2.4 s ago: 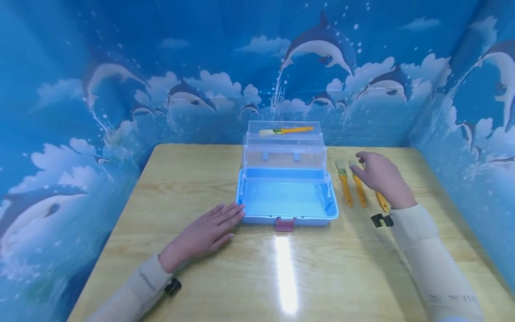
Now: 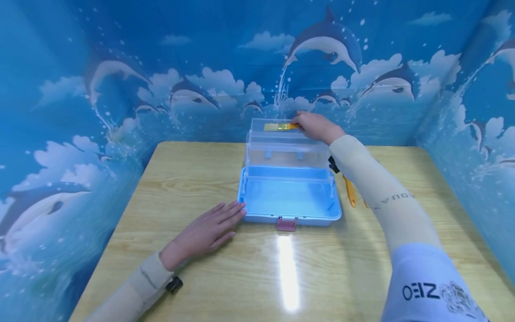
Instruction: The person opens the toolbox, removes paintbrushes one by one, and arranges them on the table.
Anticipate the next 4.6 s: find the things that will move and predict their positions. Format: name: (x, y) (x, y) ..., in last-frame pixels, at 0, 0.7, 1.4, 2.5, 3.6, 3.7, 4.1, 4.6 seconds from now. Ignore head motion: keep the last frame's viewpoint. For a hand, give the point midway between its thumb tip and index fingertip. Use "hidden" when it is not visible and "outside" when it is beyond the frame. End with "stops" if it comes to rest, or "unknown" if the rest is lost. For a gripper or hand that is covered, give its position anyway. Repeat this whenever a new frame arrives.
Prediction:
small paintbrush with orange handle: (291, 126) (292, 124) (298, 124) (307, 126) (321, 142) (322, 143) (327, 150) (332, 158)
right hand: (293, 127) (293, 126) (300, 127) (313, 129) (327, 146) (328, 148) (333, 154) (340, 161)

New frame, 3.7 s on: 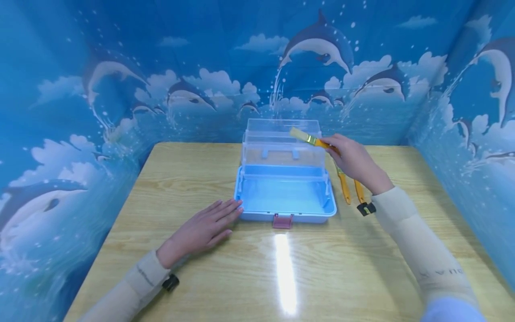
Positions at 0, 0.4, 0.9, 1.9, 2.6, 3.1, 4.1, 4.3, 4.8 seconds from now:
small paintbrush with orange handle: (316, 141) (321, 148) (327, 156) (339, 166) (356, 171) (360, 174) (379, 179) (382, 178) (390, 179)
right hand: (322, 146) (327, 152) (334, 159) (346, 170) (359, 174) (363, 177) (380, 182) (386, 182) (392, 184)

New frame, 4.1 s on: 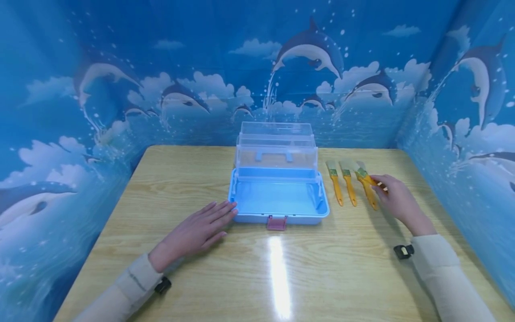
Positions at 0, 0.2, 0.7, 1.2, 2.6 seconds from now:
small paintbrush with orange handle: (369, 180) (373, 179) (380, 180) (387, 184) (383, 182)
right hand: (371, 183) (376, 183) (383, 185) (390, 188) (385, 186)

